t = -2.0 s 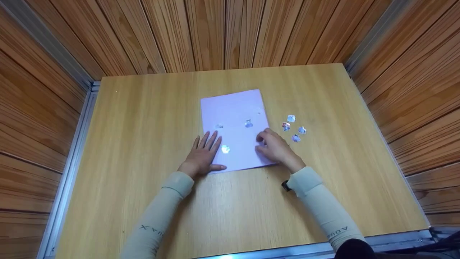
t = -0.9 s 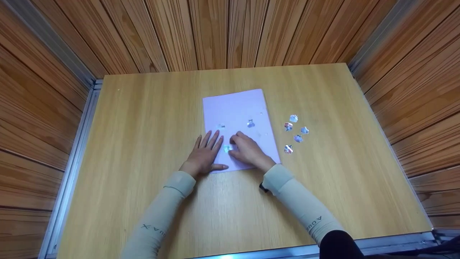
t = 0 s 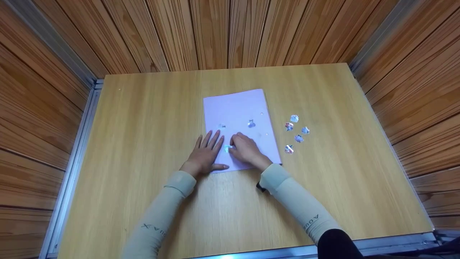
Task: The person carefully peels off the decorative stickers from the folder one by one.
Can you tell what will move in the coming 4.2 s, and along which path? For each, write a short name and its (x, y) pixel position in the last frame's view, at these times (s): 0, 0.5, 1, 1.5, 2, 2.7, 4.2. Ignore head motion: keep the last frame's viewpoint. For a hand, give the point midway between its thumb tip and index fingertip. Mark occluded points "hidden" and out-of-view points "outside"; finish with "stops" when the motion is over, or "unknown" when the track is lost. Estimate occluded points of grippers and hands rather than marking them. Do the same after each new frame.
shiny blue-green sticker: (228, 149) (228, 149) (228, 149) (227, 149) (227, 149) (234, 149) (286, 153)
right hand: (233, 147) (235, 146) (234, 146) (234, 147) (234, 147) (240, 147) (292, 151)

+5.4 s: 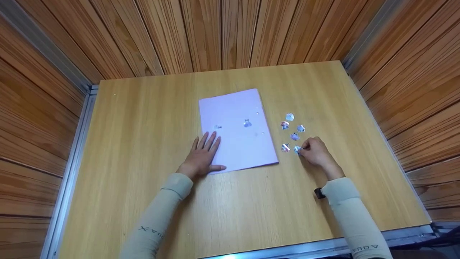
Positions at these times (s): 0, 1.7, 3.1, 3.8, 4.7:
right hand: (305, 150) (257, 126) (253, 121) (253, 120) (255, 117)

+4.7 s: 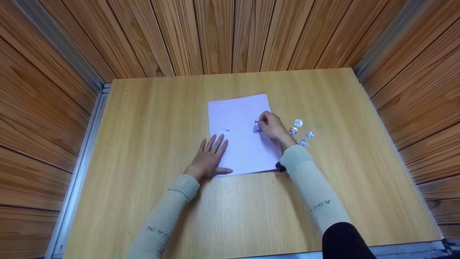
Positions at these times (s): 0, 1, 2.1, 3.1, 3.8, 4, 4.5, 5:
purple character sticker: (257, 127) (270, 140) (291, 164) hidden (297, 170) stops
right hand: (263, 122) (275, 136) (297, 160) unknown

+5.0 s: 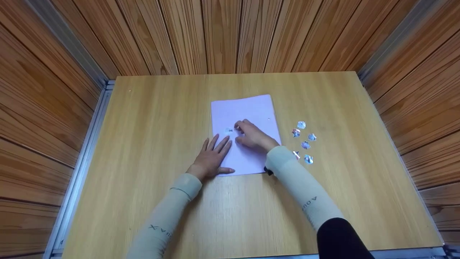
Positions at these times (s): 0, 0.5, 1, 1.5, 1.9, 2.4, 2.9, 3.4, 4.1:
right hand: (239, 134) (233, 129) (234, 130) (238, 131) (235, 130) (233, 130) (229, 129) stops

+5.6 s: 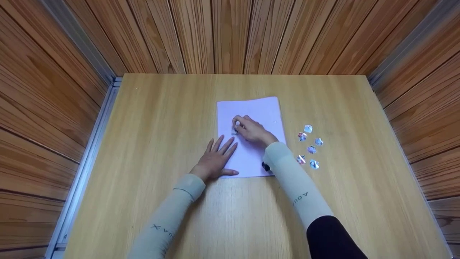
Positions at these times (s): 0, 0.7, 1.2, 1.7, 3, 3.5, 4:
pale blue and white sticker: (235, 129) (252, 136) (270, 139) (280, 148) (289, 195) stops
right hand: (238, 128) (254, 134) (273, 136) (281, 144) (294, 192) (294, 191) unknown

